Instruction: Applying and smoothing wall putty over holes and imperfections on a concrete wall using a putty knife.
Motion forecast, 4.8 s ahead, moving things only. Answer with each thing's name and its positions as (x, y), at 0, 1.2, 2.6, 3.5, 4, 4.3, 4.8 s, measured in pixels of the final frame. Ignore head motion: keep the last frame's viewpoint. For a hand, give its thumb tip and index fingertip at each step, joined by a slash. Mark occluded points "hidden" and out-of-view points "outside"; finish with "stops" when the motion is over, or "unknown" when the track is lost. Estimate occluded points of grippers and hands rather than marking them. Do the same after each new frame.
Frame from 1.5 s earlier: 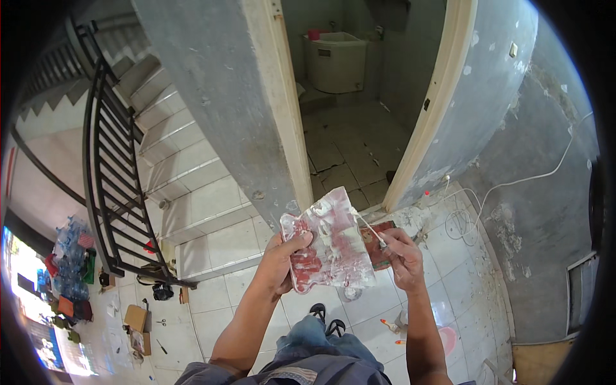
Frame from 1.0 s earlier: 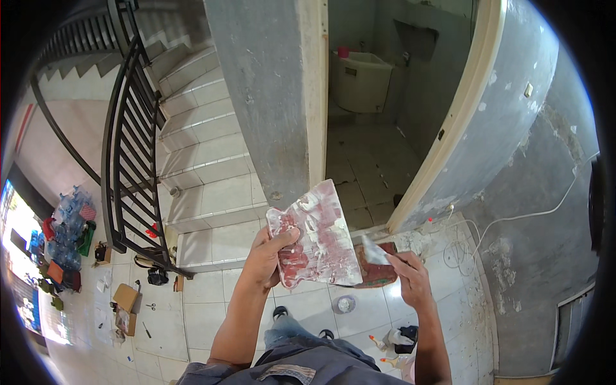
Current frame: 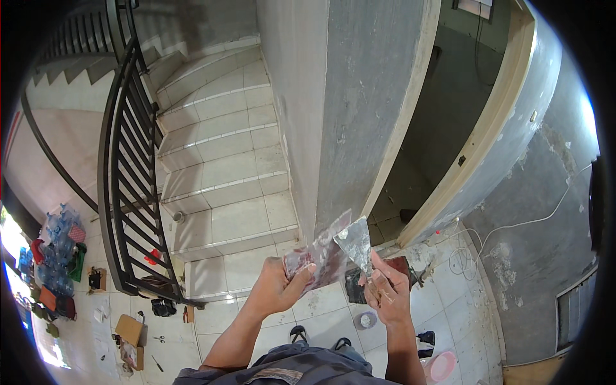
wide red putty-smeared scraper: (320, 258) (243, 266) (219, 255) (225, 255) (238, 260) (244, 255) (244, 233)
metal putty knife: (360, 252) outside outside (341, 1) outside (376, 17) (378, 43)
left hand: (310, 267)/(307, 270) (233, 269)/(235, 266) (210, 257)/(212, 256) (216, 258)/(217, 255) (228, 259)/(229, 256) (234, 255)/(235, 252) (236, 257)/(238, 256)
right hand: (377, 272)/(371, 252) outside (404, 1)/outside (346, 35)/(350, 8) outside (402, 37)/(391, 20) (394, 76)/(385, 56)

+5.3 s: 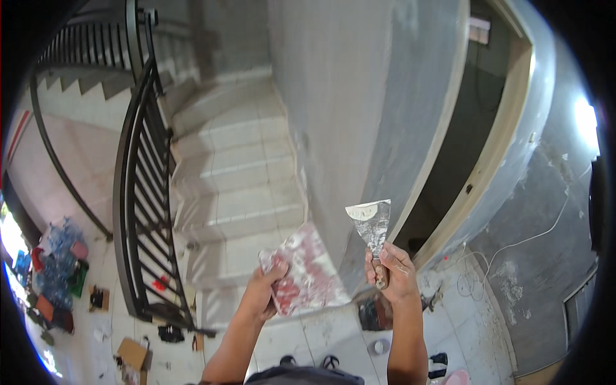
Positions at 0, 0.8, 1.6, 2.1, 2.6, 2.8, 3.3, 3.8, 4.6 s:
wide red putty-smeared scraper: (303, 272) (298, 292) (288, 268) (292, 276) (300, 289) (261, 288) hidden hidden hidden
metal putty knife: (372, 234) (344, 289) (328, 309) (324, 305) (332, 265) (384, 172) hidden hidden hidden
left hand: (286, 267)/(285, 267) (286, 281)/(290, 278) (277, 272)/(280, 271) (284, 281)/(287, 288) (281, 296)/(279, 298) (256, 292)/(254, 297) (235, 268)/(237, 273) (238, 263)/(240, 266) (237, 260)/(237, 259)
right hand: (385, 251)/(371, 250) (367, 295)/(349, 288) (343, 313)/(333, 313) (339, 311)/(328, 309) (352, 274)/(336, 270) (399, 195)/(390, 176) outside unknown

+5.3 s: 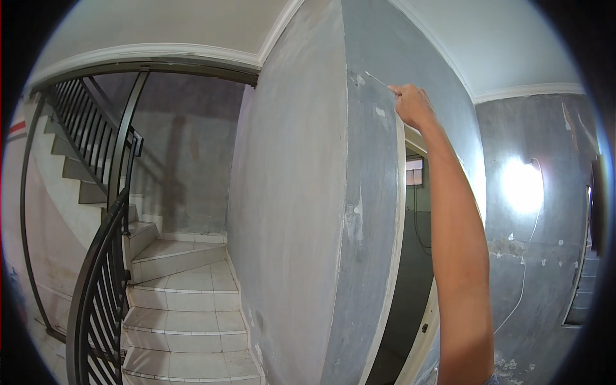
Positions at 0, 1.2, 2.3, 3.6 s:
metal putty knife: (383, 83) (375, 88) outside outside
right hand: (401, 101)/(388, 89) (399, 100)/(386, 90) outside outside

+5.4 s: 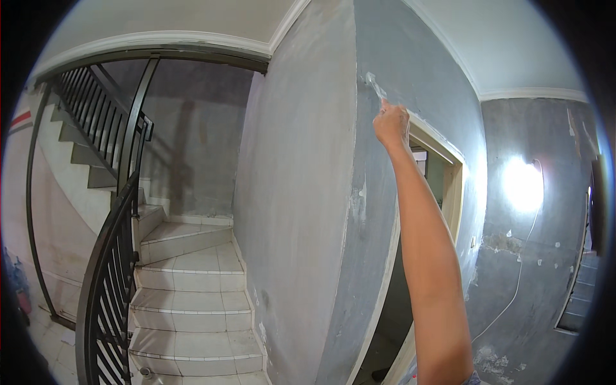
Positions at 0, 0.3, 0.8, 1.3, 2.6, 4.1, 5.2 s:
metal putty knife: (380, 92) (377, 93) (389, 98) (379, 89) (383, 92) (400, 278) outside
right hand: (383, 111)/(383, 101) (379, 110)/(380, 101) (395, 114)/(394, 107) (398, 103)/(389, 92) (396, 110)/(389, 101) (413, 297)/(409, 281) outside

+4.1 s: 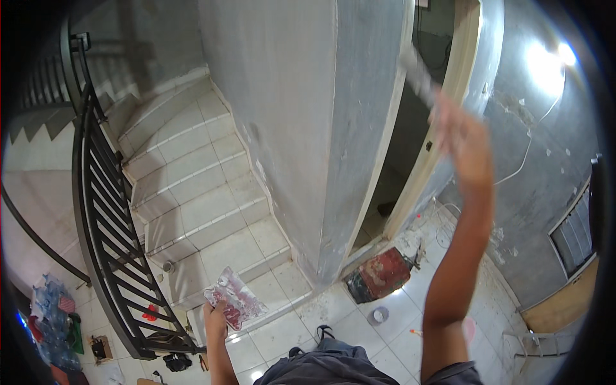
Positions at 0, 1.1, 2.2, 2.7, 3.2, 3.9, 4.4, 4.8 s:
wide red putty-smeared scraper: (234, 298) (275, 286) (245, 263) (250, 262) (249, 267) (255, 278) (235, 281) (229, 284)
metal putty knife: (423, 84) (335, 247) (301, 301) (295, 298) (291, 295) (293, 273) (387, 163) (388, 113)
left hand: (222, 300)/(222, 297) (257, 284)/(259, 281) (232, 263)/(237, 260) (240, 265)/(245, 264) (243, 274)/(246, 273) (244, 284)/(243, 290) (225, 283)/(226, 281) (220, 287)/(219, 284)
right hand: (443, 112)/(434, 91) (346, 263)/(336, 252) (321, 310)/(313, 292) (313, 306)/(304, 293) (310, 301)/(300, 290) (313, 283)/(303, 267) (379, 194)/(384, 171) (377, 148)/(386, 124)

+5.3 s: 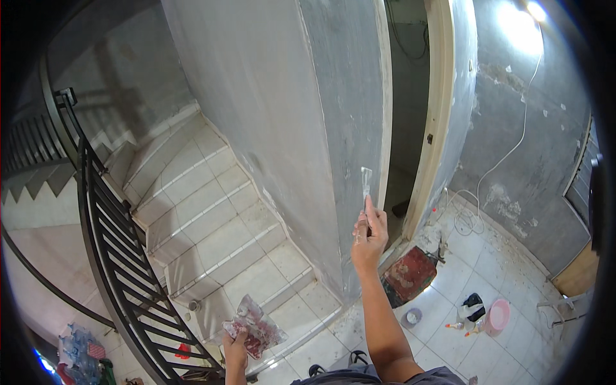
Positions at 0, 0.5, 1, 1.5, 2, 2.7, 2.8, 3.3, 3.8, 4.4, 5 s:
wide red putty-smeared scraper: (254, 327) (254, 330) (255, 328) (259, 330) (256, 327) (258, 326) (259, 325) (272, 317) (264, 327) (259, 330) (264, 323)
metal putty knife: (367, 189) (354, 196) (348, 204) (352, 195) (353, 194) (351, 205) (355, 215) (372, 209) (365, 206) (342, 199) (352, 202)
left hand: (244, 330)/(243, 326) (242, 332)/(240, 327) (244, 328)/(243, 325) (248, 330)/(246, 326) (243, 328)/(242, 323) (246, 328)/(243, 322) (248, 326)/(245, 321) (260, 318)/(261, 315) (253, 327)/(251, 325) (247, 332)/(246, 326) (251, 324)/(249, 319)
right hand: (365, 217)/(368, 196) (349, 224)/(354, 203) (348, 233)/(351, 209) (349, 225)/(352, 200) (352, 224)/(354, 200) (359, 233)/(353, 211) (360, 242)/(359, 220) (369, 231)/(380, 211) (359, 230)/(366, 209) (344, 227)/(344, 203) (360, 236)/(356, 208)

